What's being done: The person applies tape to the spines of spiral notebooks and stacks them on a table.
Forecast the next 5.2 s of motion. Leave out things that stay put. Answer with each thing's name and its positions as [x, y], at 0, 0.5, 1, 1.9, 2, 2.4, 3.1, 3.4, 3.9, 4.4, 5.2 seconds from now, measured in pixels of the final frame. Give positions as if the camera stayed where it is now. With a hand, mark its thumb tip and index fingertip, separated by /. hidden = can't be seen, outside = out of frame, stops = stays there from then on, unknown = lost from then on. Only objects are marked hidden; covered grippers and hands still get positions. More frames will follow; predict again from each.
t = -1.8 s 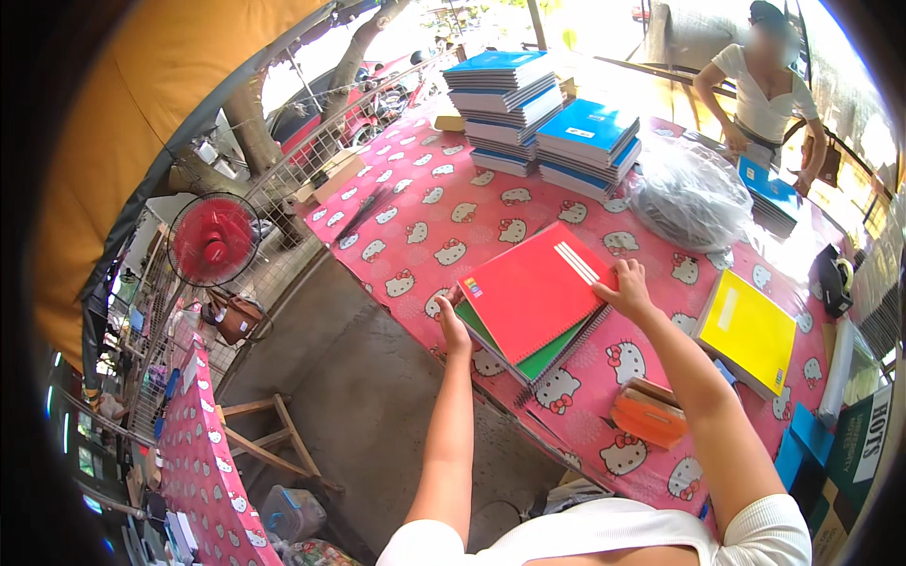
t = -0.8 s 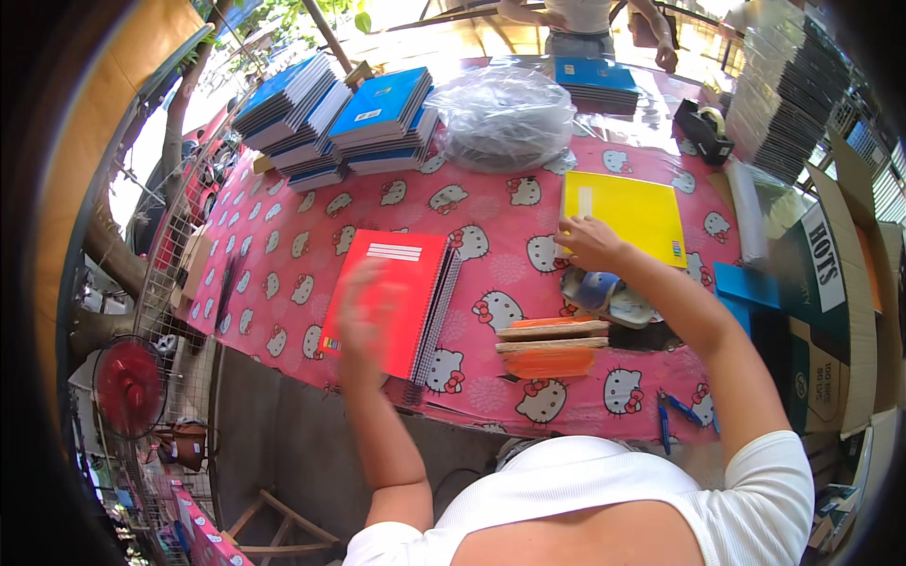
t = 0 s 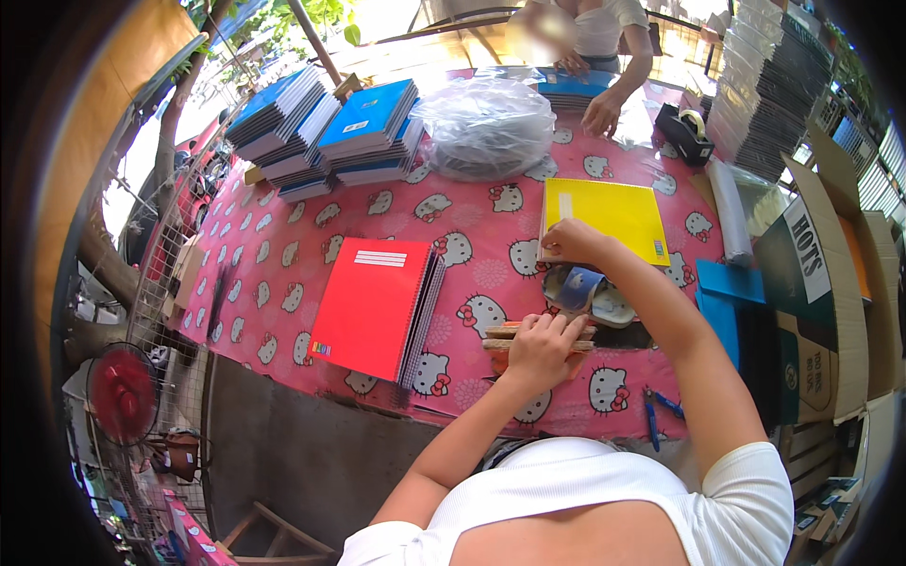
yellow notebook: [606, 221] [619, 199] [620, 303] [540, 329] [549, 333] [540, 336] [533, 332] [531, 330] [526, 330] [543, 330] [544, 335]
left hand: [577, 351]/[583, 314] [512, 243]/[520, 243] [527, 284]/[527, 263] [496, 322]/[433, 274] [528, 332]/[455, 280] [610, 348]/[618, 318] [627, 352]/[622, 338] [629, 354]/[624, 341] [630, 360]/[626, 349] [623, 347]/[622, 334] [606, 348]/[598, 335]
right hand: [553, 251]/[546, 247] [587, 218]/[573, 198] [653, 324]/[674, 298] [589, 349]/[603, 331] [590, 349]/[606, 333] [689, 325]/[700, 319] [739, 316]/[742, 301] [653, 339]/[654, 327] [649, 342]/[654, 328] [642, 352]/[643, 339] [648, 357]/[650, 333]

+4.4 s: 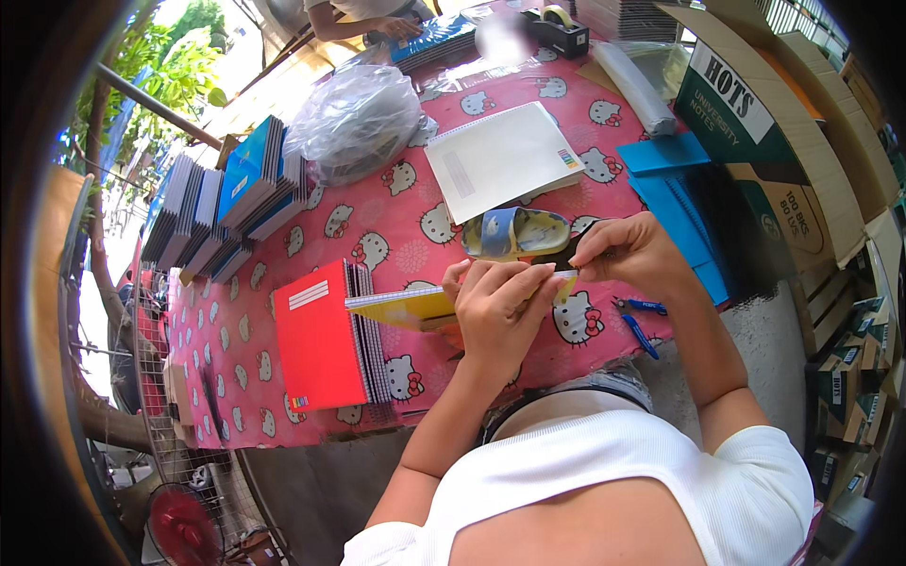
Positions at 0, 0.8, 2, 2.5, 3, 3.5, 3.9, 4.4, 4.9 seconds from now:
yellow notebook: [446, 304] [452, 307] [452, 311] [451, 312] [459, 311] [483, 299] [466, 302] [464, 314] [430, 307]
blue-strapped slipper: [515, 232] [515, 232] [520, 197] [618, 191] [512, 244] [453, 246] [417, 249] [497, 241] [502, 236]
black spiral coil: [623, 258] [611, 267] [616, 270] [606, 278] [569, 276] [546, 265] [499, 268] [476, 277] [498, 295]
left hand: [553, 278]/[544, 266] [538, 286]/[522, 277] [536, 298]/[512, 290] [535, 290]/[506, 277] [473, 303]/[442, 295] [435, 299]/[400, 293] [400, 303]/[363, 292] [378, 302]/[360, 285] [488, 348]/[474, 348]
right hand: [578, 273]/[572, 259] [586, 277]/[575, 251] [557, 225]/[554, 195] [591, 242]/[568, 211] [541, 254]/[507, 227] [488, 252]/[452, 228] [459, 250]/[423, 225] [535, 250]/[530, 226] [625, 328]/[632, 292]

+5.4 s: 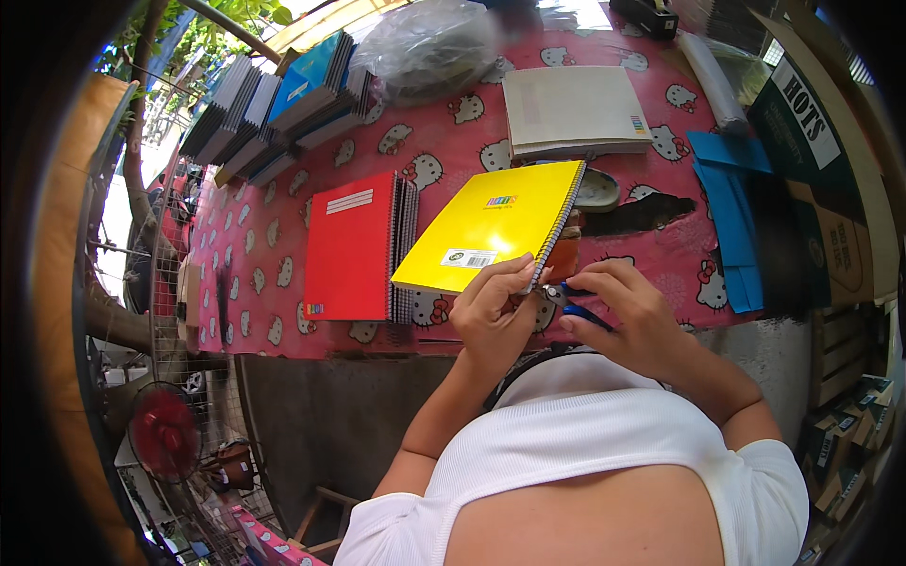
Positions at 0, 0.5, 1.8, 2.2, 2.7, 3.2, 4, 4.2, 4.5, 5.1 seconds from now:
yellow notebook: [491, 226] [373, 191] [344, 250] stops
white notebook: [575, 109] [575, 109] [561, 85] [543, 183] [512, 220] [500, 224] stops
blue-handled pliers: [578, 303] [654, 257] [674, 277] stops
black spiral coil: [558, 226] [327, 155] [303, 258] stops
left hand: [538, 276]/[529, 266] [290, 243]/[287, 255] [391, 198]/[354, 182] [434, 216]/[421, 196] [479, 247]/[429, 217] [600, 232]/[603, 198] [620, 233]/[610, 217] [623, 237]/[611, 222] [619, 239]/[607, 223] [621, 224]/[606, 215]
right hand: [568, 321]/[577, 284] [640, 276]/[646, 252] [624, 92]/[640, 86] [605, 217]/[605, 188] [578, 247]/[589, 222] [724, 204]/[733, 192] [639, 220]/[641, 210] [632, 222]/[635, 219] [635, 230]/[631, 222] [643, 235]/[638, 216]

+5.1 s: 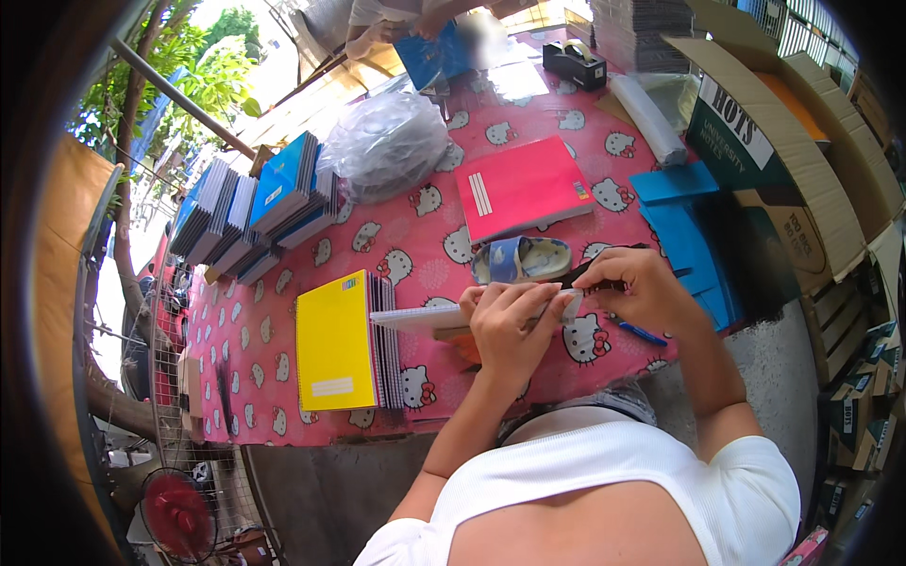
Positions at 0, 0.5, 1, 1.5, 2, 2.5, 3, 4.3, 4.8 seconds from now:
white notebook: [460, 317] [461, 320] [463, 318] [457, 317] [465, 318] [463, 321] [462, 319] [496, 317] [492, 320]
blue-strapped slipper: [522, 259] [522, 259] [522, 259] [522, 259] [522, 259] [663, 233] [575, 264] [474, 263] [461, 245]
black spiral coil: [616, 284] [613, 278] [604, 294] [589, 302] [632, 286] [599, 300] [565, 304] [466, 319] [433, 318]
left hand: [566, 296]/[553, 290] [554, 299]/[545, 294] [555, 304]/[556, 299] [549, 304]/[550, 299] [540, 316]/[531, 301] [548, 317]/[526, 307] [541, 314]/[493, 258] [443, 318]/[413, 303] [410, 322]/[385, 303]
right hand: [589, 300]/[582, 284] [583, 294]/[584, 274] [575, 297]/[579, 279] [565, 299]/[575, 286] [578, 275]/[584, 264] [580, 260]/[578, 240] [584, 281]/[568, 248] [511, 268]/[478, 244] [470, 283]/[443, 261]

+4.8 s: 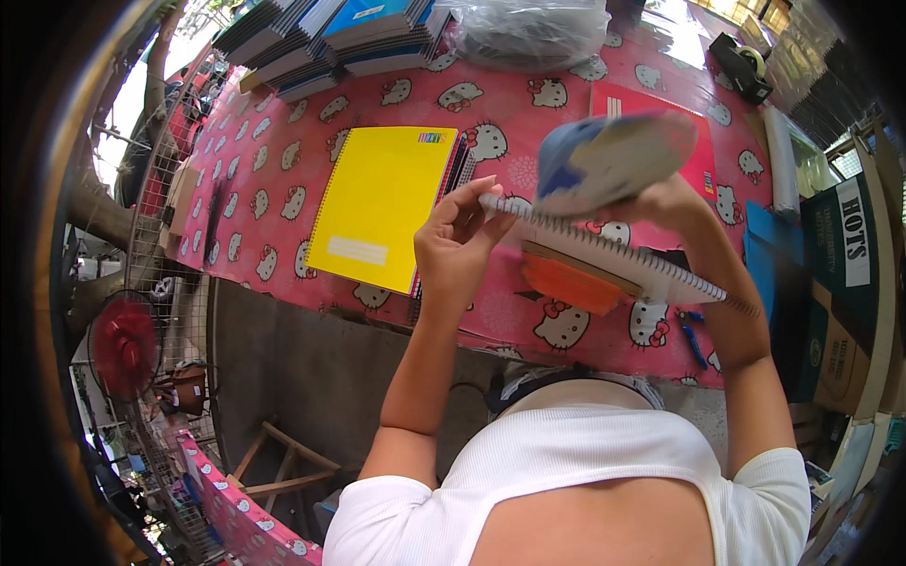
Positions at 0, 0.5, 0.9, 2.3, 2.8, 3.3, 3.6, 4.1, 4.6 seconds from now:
white notebook: [602, 259] [630, 262] [593, 249] [574, 186] [301, 199] [386, 193] stops
pink notebook: [658, 120] [658, 120] [658, 120] [658, 120] [658, 120] [650, 140] [662, 136] [660, 136] [634, 185]
blue-strapped slipper: [613, 163] [650, 215] stops
blue-handled pliers: [691, 333] [691, 333] [698, 328] [690, 340] [702, 352] stops
black spiral coil: [623, 250] [659, 256] [670, 271] [649, 162] [361, 188] [458, 210] stops
left hand: [508, 215]/[487, 178] [550, 208]/[525, 178] [612, 329]/[620, 322] [497, 136]/[477, 130] [327, 35]/[329, 36] [494, 160]/[474, 115] [613, 275]/[603, 220] [594, 208]/[580, 183] [531, 159]/[497, 126]
right hand: [594, 206]/[575, 165] [678, 287]/[705, 249] [686, 336]/[706, 307] [673, 335]/[691, 318] [723, 193]/[729, 200] [689, 163]/[706, 167] [699, 165]/[715, 165] [699, 161]/[716, 158] [710, 231]/[718, 221]

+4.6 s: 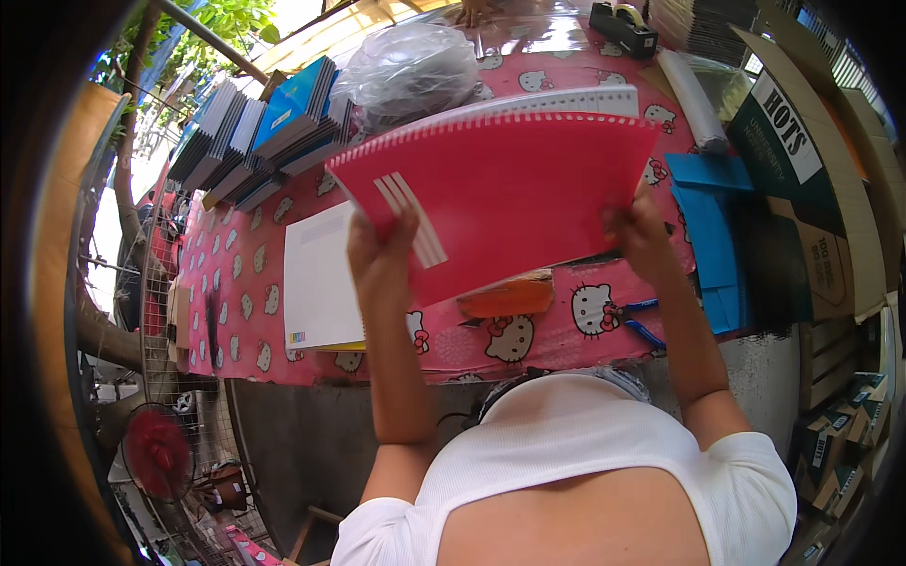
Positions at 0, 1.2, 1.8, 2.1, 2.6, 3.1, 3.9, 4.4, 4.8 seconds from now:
pink notebook: [498, 198] [477, 263] [471, 266] [477, 263] [474, 268] [469, 266] [463, 268] [461, 269] [470, 272]
blue-strapped slipper: [541, 216] [541, 216] [541, 216] [541, 216] [541, 216] [541, 216] [541, 216] [540, 174] [611, 219]
black spiral coil: hidden hidden [664, 264] [655, 271] [653, 264] [661, 265] [648, 273] stops
left hand: [412, 212]/[381, 195] [575, 263]/[565, 243] [573, 267]/[560, 251] [576, 273]/[561, 256] [575, 272]/[559, 260] [558, 277]/[553, 260] [545, 276]/[534, 255] [550, 272]/[528, 260] [552, 271]/[525, 246]
right hand: [601, 204]/[609, 190] [726, 232]/[739, 225] [628, 267]/[625, 245] [619, 275]/[617, 257] [618, 264]/[611, 251] [597, 274]/[604, 258] [595, 321]/[596, 298] [566, 205]/[575, 175] [634, 202]/[613, 180]

